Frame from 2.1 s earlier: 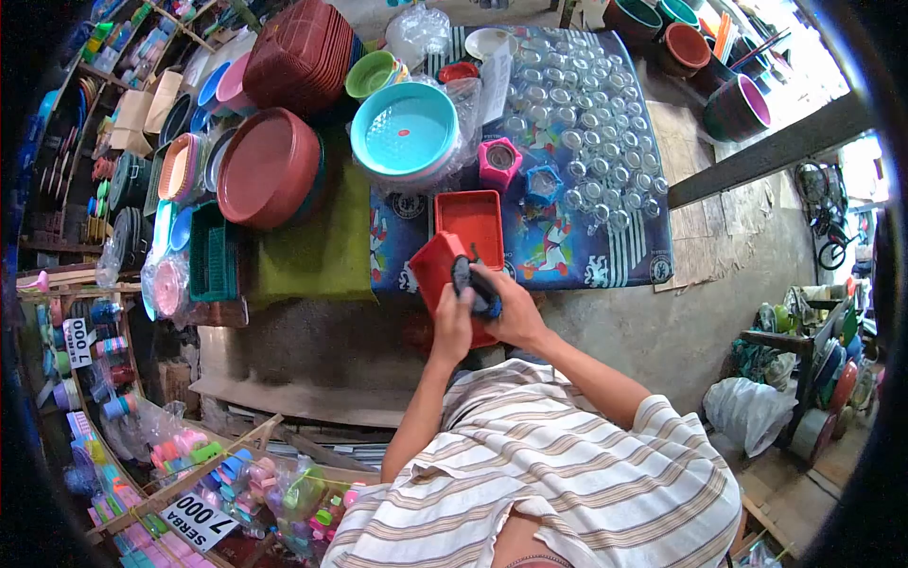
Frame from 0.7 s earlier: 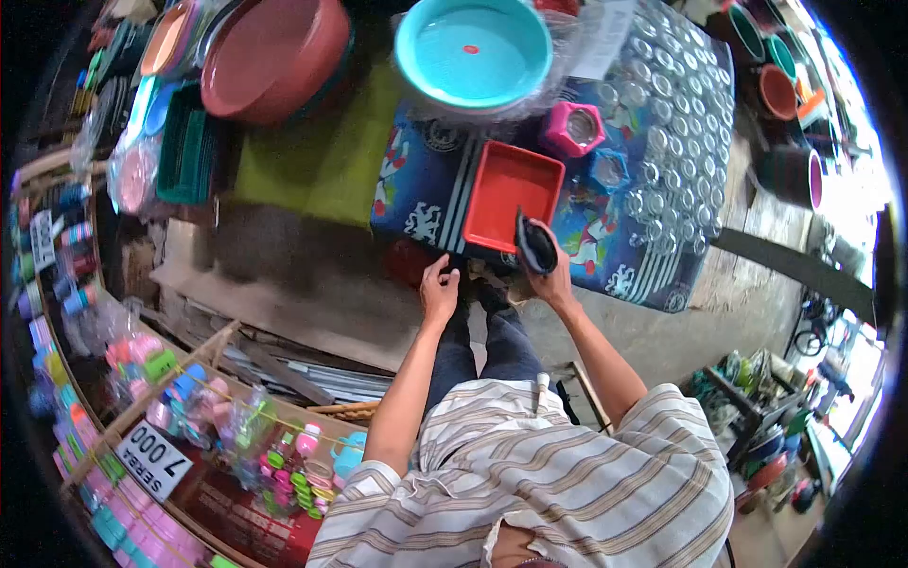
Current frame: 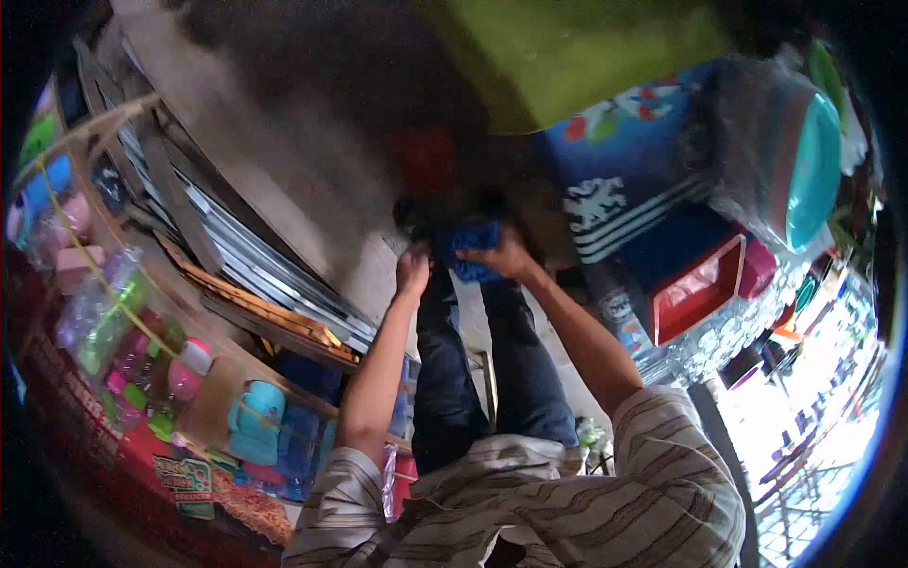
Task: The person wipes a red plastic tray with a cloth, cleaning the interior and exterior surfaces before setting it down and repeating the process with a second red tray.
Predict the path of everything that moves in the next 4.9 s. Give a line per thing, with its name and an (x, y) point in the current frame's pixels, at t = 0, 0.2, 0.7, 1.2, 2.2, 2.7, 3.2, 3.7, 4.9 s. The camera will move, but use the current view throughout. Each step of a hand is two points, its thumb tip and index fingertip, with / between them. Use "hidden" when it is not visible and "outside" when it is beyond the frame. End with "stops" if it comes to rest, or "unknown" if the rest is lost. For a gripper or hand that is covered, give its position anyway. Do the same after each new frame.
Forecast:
blue and black cloth: (470, 248) (455, 212) (450, 157) (450, 153) (467, 233) (646, 480) hidden hidden outside
red plastic tray: (426, 160) (426, 160) (425, 158) (421, 157) (415, 256) (410, 443) outside outside outside
left hand: (427, 248)/(430, 245) (415, 211)/(418, 206) (401, 176)/(400, 174) (406, 175)/(403, 173) (372, 279)/(382, 273) (334, 502)/(357, 417) outside outside unknown
right hand: (460, 258)/(462, 241) (444, 214)/(457, 203) (442, 161)/(471, 145) (438, 153)/(472, 146) (461, 225)/(465, 211) (649, 503)/(655, 427) unknown

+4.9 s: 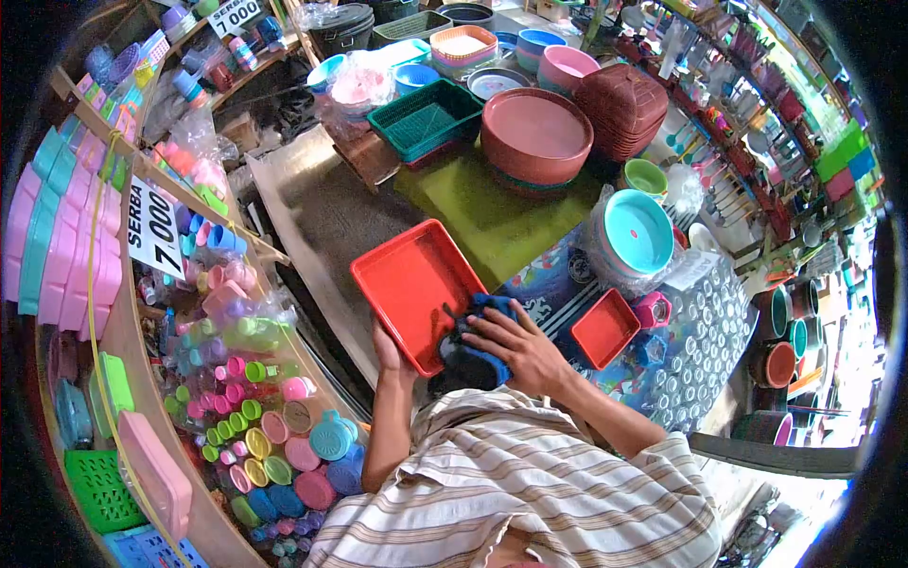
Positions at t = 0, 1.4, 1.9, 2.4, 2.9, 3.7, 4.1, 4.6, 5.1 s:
blue and black cloth: (477, 345) (473, 292) (453, 364) (465, 330) (521, 349) (548, 376) (601, 351) (585, 378) (647, 374)
red plastic tray: (423, 294) (473, 323) (446, 306) (480, 310) (467, 315) (554, 328) (586, 378) (579, 338) (620, 367)
left hand: (371, 302)/(403, 282) (419, 333)/(436, 314) (384, 321)/(419, 301) (416, 324)/(464, 311) (418, 316)/(439, 301) (496, 314)/(526, 309) (565, 341)/(576, 334) (555, 323)/(554, 306) (608, 360)/(612, 333)
right hand: (492, 374)/(467, 335) (465, 328)/(462, 276) (463, 398)/(449, 363) (456, 378)/(448, 334) (517, 385)/(511, 348) (532, 413)/(533, 364) (583, 380)/(598, 338) (571, 408)/(596, 370) (636, 364)/(637, 353)

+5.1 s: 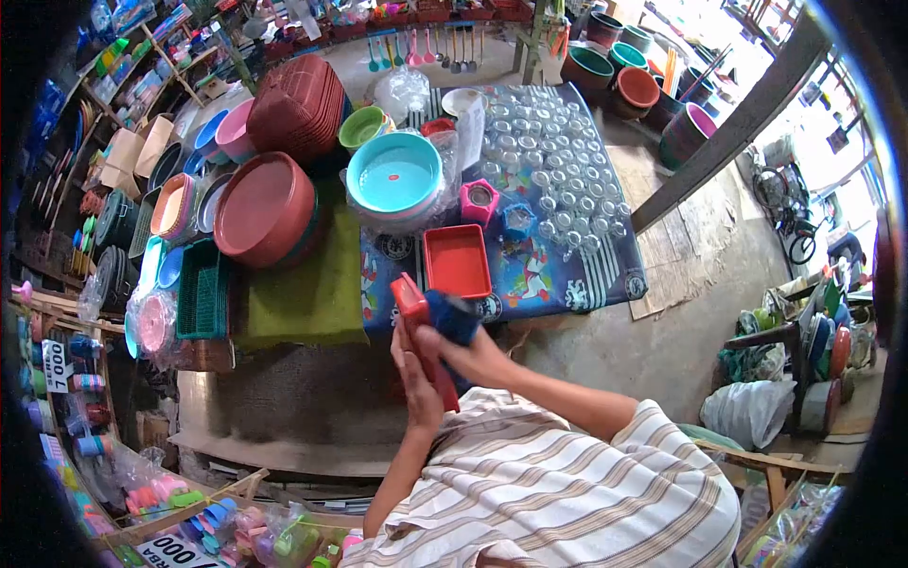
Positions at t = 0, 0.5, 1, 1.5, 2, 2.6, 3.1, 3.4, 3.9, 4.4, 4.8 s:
blue and black cloth: (450, 319) (508, 267) (446, 327) (449, 290) (421, 322) (388, 386) (368, 339) (391, 407) (407, 364) (362, 357) (387, 372)
red plastic tray: (424, 342) (442, 334) (375, 326) (440, 346) (433, 374) (372, 330) (430, 389) (355, 352) (362, 357) (429, 358) (357, 357)
left hand: (404, 354)/(397, 318) (368, 330)/(394, 312) (318, 343)/(339, 313) (372, 349)/(390, 323) (359, 360)/(379, 334) (340, 353)/(369, 330) (376, 360)/(382, 333) (300, 371)/(336, 341) (316, 385)/(330, 357) (351, 381)/(368, 347) (299, 388)/(320, 355)
right hand: (423, 333)/(420, 318) (484, 270)/(478, 264) (461, 354)/(433, 306) (453, 326)/(432, 266) (424, 354)/(388, 315) (406, 425)/(367, 382) (373, 370)/(348, 335) (425, 438)/(369, 412) (423, 394)/(377, 369) (385, 387)/(334, 358) (420, 403)/(363, 384)

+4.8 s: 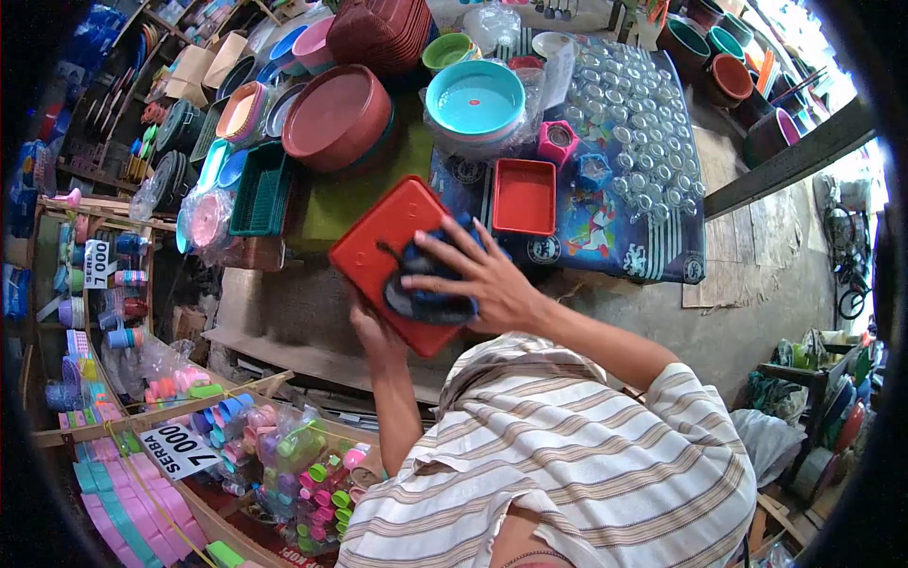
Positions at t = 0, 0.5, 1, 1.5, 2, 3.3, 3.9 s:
blue and black cloth: (434, 277) (453, 255) (504, 223) (572, 196) (594, 209) (519, 214) (450, 296)
red plastic tray: (407, 264) (395, 261) (489, 284) (527, 243) (533, 201) (520, 194) (520, 194)
left hand: (341, 280)/(370, 252) (337, 279)/(361, 251) (464, 256)/(470, 257) (536, 268)/(526, 246) (513, 230)/(517, 216) (495, 247)/(475, 229) (458, 343)/(456, 350)
right hand: (460, 318)/(407, 282) (458, 281)/(434, 257) (502, 247)/(493, 198) (568, 195)/(563, 200) (579, 211)/(576, 201) (517, 219)/(516, 211) (443, 299)/(449, 297)

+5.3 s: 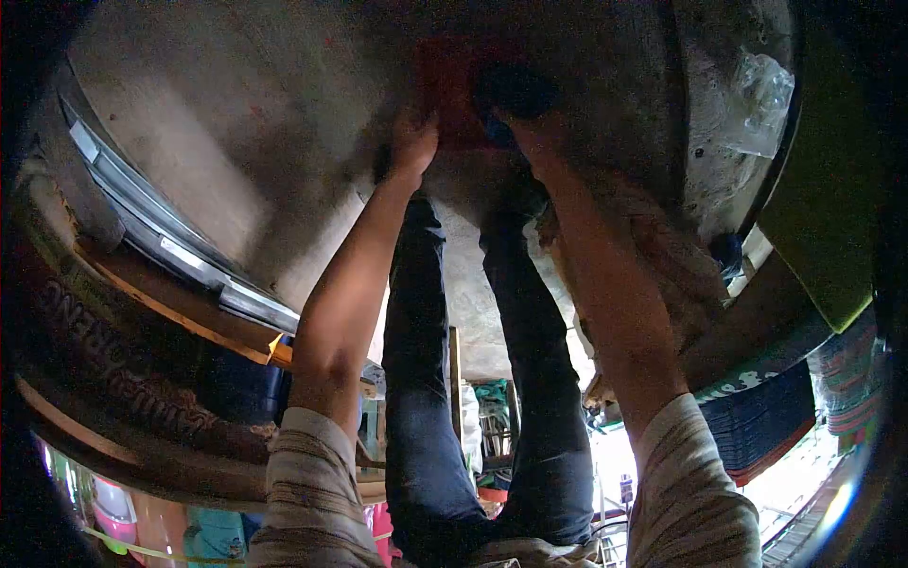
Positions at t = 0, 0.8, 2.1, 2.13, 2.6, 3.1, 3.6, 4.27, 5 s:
blue and black cloth: (511, 99) (532, 113) (534, 170) (534, 181) (650, 502) hidden hidden hidden hidden
red plastic tray: (468, 94) (474, 114) (478, 186) (475, 199) (524, 474) hidden hidden hidden hidden
left hand: (435, 110)/(424, 104) (443, 129)/(429, 132) (423, 191)/(436, 177) (420, 202)/(438, 186) (370, 536)/(465, 457) unknown
right hand: (487, 111)/(542, 92) (527, 118)/(557, 104) (529, 169)/(568, 138) (529, 180)/(565, 148) (645, 518)/(661, 476) unknown

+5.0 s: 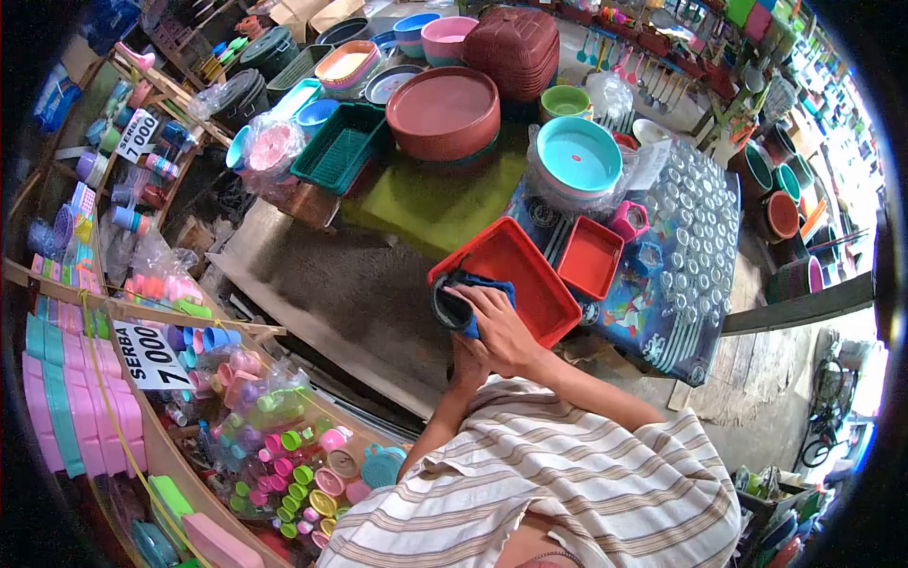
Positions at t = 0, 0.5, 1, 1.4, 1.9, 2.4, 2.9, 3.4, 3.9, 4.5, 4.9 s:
blue and black cloth: (470, 302) (480, 290) (479, 345) (490, 345) (470, 329) (537, 297) (473, 323) (482, 280) (493, 329) (545, 281) (574, 266)
red plastic tray: (506, 287) (517, 295) (484, 287) (480, 283) (479, 287) (468, 292) (451, 273) (499, 306) (450, 297) (509, 294) (498, 305)
left hand: (480, 335)/(475, 302) (479, 319)/(472, 294) (477, 348)/(446, 308) (425, 300)/(462, 285) (445, 312)/(484, 303) (427, 297)/(456, 289) (399, 288)/(436, 272) (445, 296)/(473, 282) (411, 303)/(433, 291) (503, 307)/(498, 282) (431, 289)/(456, 277)
right hand: (463, 338)/(453, 291) (468, 320)/(461, 284) (493, 367)/(480, 334) (491, 384)/(470, 342) (469, 361)/(446, 310) (553, 312)/(546, 297) (486, 370)/(449, 329) (483, 315)/(463, 271) (500, 358)/(499, 327) (510, 293)/(513, 286) (548, 279)/(539, 266)

